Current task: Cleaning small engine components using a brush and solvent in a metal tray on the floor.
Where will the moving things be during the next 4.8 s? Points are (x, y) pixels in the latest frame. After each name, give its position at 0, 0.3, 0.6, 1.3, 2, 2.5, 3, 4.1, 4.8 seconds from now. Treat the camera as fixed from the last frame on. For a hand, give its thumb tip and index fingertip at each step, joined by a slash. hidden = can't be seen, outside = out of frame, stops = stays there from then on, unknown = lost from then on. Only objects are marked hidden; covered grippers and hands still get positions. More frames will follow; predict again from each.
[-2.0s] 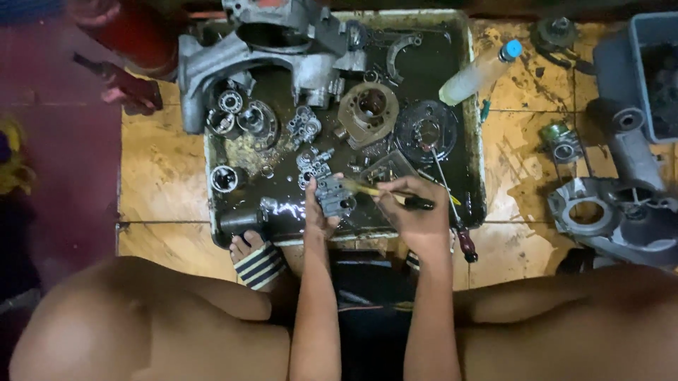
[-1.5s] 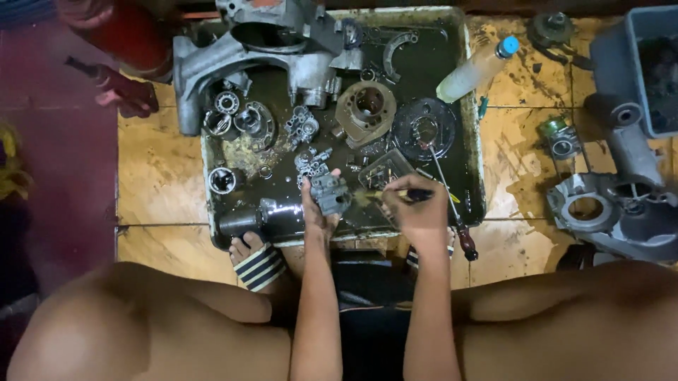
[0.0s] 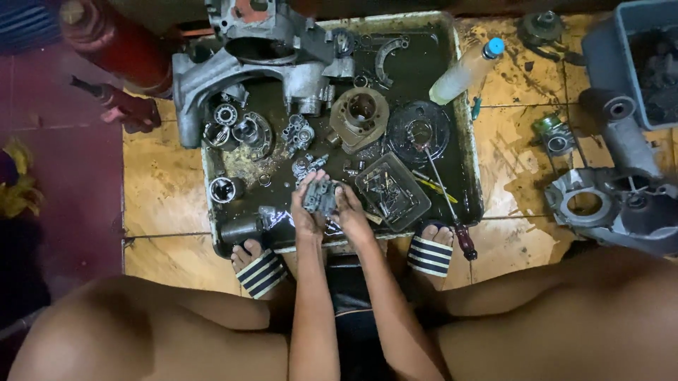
small grey carburetor body: (321, 197) (327, 193) (323, 194) (311, 193) (304, 198) (307, 197) (311, 196) stops
yellow paintbrush with black handle tip: hidden hidden hidden (352, 211) (323, 198) (319, 203) (320, 202) (324, 207) (328, 216)
left hand: (304, 189)/(313, 176) (305, 184)/(316, 175) (302, 183)/(315, 183) (292, 191)/(307, 182) (285, 193)/(296, 189) (293, 192)/(304, 188) stops
right hand: (335, 184)/(331, 181) (327, 204)/(336, 178) (331, 214)/(340, 180) (370, 227)/(365, 225) (331, 221)/(335, 218) (329, 225)/(334, 228) (334, 220)/(337, 226) stops

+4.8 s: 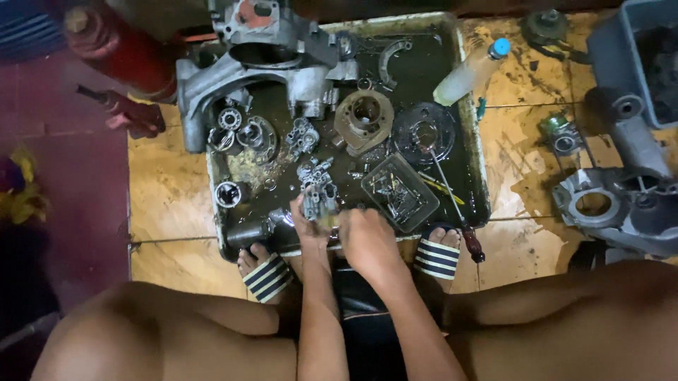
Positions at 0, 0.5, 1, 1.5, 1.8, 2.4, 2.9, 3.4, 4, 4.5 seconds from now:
yellow paintbrush with black handle tip: (334, 220) (338, 206) (329, 204) (333, 207) (332, 201) (335, 206) (339, 202) (338, 199) (330, 214) (339, 212)
left hand: (302, 196)/(312, 192) (306, 194)/(314, 185) (298, 192)/(309, 191) (298, 193)/(311, 190) (305, 180)/(319, 183) (311, 189)/(318, 187) (314, 186)/(320, 186) (308, 181)/(320, 186) (296, 193)/(308, 190) (312, 184)/(317, 184)
right hand: (345, 224)/(348, 231) (346, 222)/(348, 226) (336, 222)/(341, 236) (324, 210)/(316, 203) (325, 206)/(315, 203) (331, 221)/(327, 216) (332, 199)/(327, 196) (336, 208)/(321, 200) (317, 217)/(313, 208) (330, 217)/(334, 209)

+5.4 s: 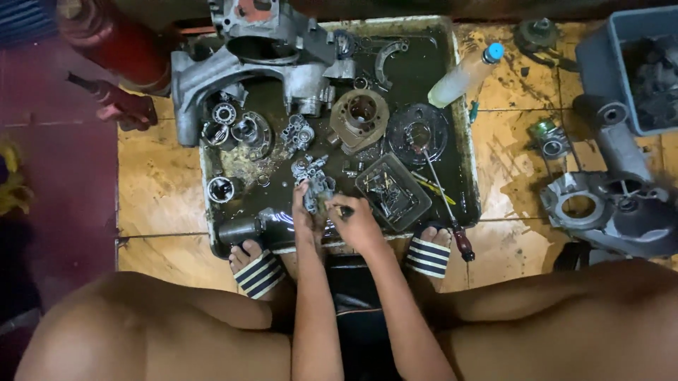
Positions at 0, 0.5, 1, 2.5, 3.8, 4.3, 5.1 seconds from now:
small grey carburetor body: (318, 193) (301, 194) (299, 186) (317, 193) (328, 198) (328, 198) (311, 197)
yellow paintbrush with black handle tip: (334, 207) (355, 212) (338, 201) (350, 197) (359, 184) (372, 184) (360, 196)
left hand: (306, 182)/(309, 179) (279, 192)/(291, 184) (279, 185)/(293, 183) (327, 180)/(321, 179) (301, 172)/(324, 180) (302, 178)/(323, 183) (302, 199)/(300, 192)
right hand: (328, 211)/(323, 206) (347, 215)/(343, 215) (329, 202)/(322, 202) (344, 198)/(337, 196) (353, 187)/(346, 184) (363, 184)/(360, 180) (371, 197)/(365, 193)

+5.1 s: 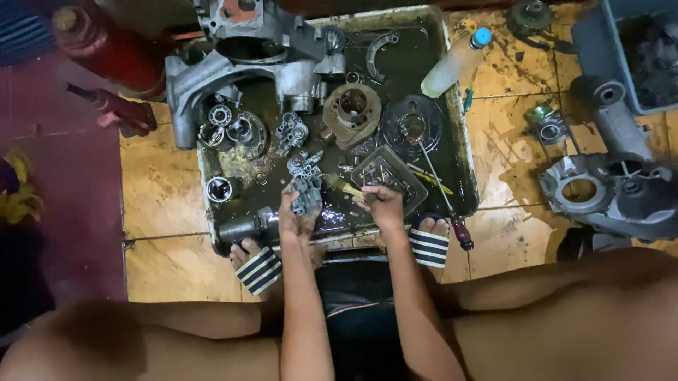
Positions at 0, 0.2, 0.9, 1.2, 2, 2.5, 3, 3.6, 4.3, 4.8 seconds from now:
small grey carburetor body: (306, 195) (304, 196) (313, 202) (320, 202) (332, 203) (328, 210) (338, 218) (346, 213) (351, 201) (350, 200)
yellow paintbrush with black handle tip: (354, 192) (368, 182) (426, 170) stops
left hand: (297, 197)/(295, 191) (295, 195)/(298, 185) (303, 204)/(308, 193) (315, 194)/(315, 191) (319, 192)/(315, 191) (314, 199)/(318, 202) (336, 201)/(325, 207) (342, 196)/(333, 197) (336, 189)/(338, 195) (339, 189)/(340, 190)
right hand: (364, 192)/(358, 188) (384, 192)/(379, 179) (331, 205)/(340, 182) (318, 216)/(328, 180) (337, 215)/(339, 188) (335, 221)/(329, 200) (369, 178)/(374, 178) (366, 181)/(371, 177) (368, 186)/(365, 178) (362, 200)/(358, 191)

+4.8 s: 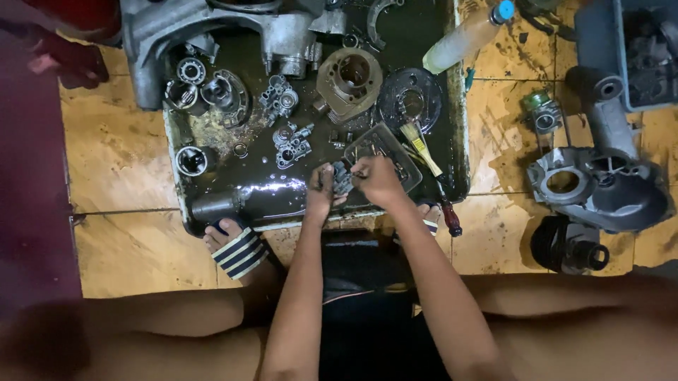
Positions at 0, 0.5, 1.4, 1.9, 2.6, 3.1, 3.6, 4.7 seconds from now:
small grey carburetor body: (339, 179) (339, 180) (337, 179) (338, 180) (338, 181) (337, 180) (339, 182) (317, 173)
thin metal pin: (354, 175) (354, 181) (357, 187) (358, 187) (355, 192) (352, 194) hidden hidden
left hand: (329, 167)/(328, 166) (334, 164)/(330, 167) (329, 168)/(326, 167) (334, 167)/(331, 168) (337, 167)/(330, 165) (334, 167)/(328, 164) (332, 171)/(328, 168) (307, 170)/(304, 167)
right hand: (354, 181)/(350, 170) (349, 184)/(347, 177) (347, 185)/(345, 176) (352, 187)/(347, 179) (349, 190)/(353, 199) (344, 185)/(345, 195) (343, 190)/(349, 199) (318, 181)/(329, 173)

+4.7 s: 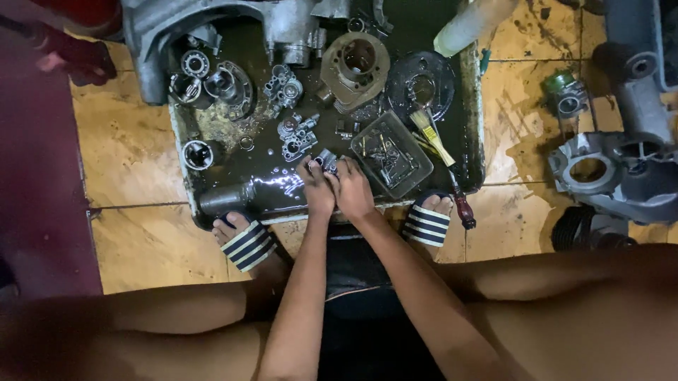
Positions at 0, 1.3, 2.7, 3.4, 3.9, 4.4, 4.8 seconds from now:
left hand: (312, 161)/(310, 158) (299, 127)/(278, 129) (286, 130)/(267, 131) (299, 127)/(276, 126) (333, 150)/(314, 162) (317, 151)/(313, 158) (310, 151)/(309, 156)
right hand: (325, 173)/(336, 165) (324, 173)/(335, 170) (331, 171)/(342, 165) (326, 177)/(337, 171) (329, 173)/(336, 168) (384, 170)/(385, 164) (412, 167)/(408, 158)

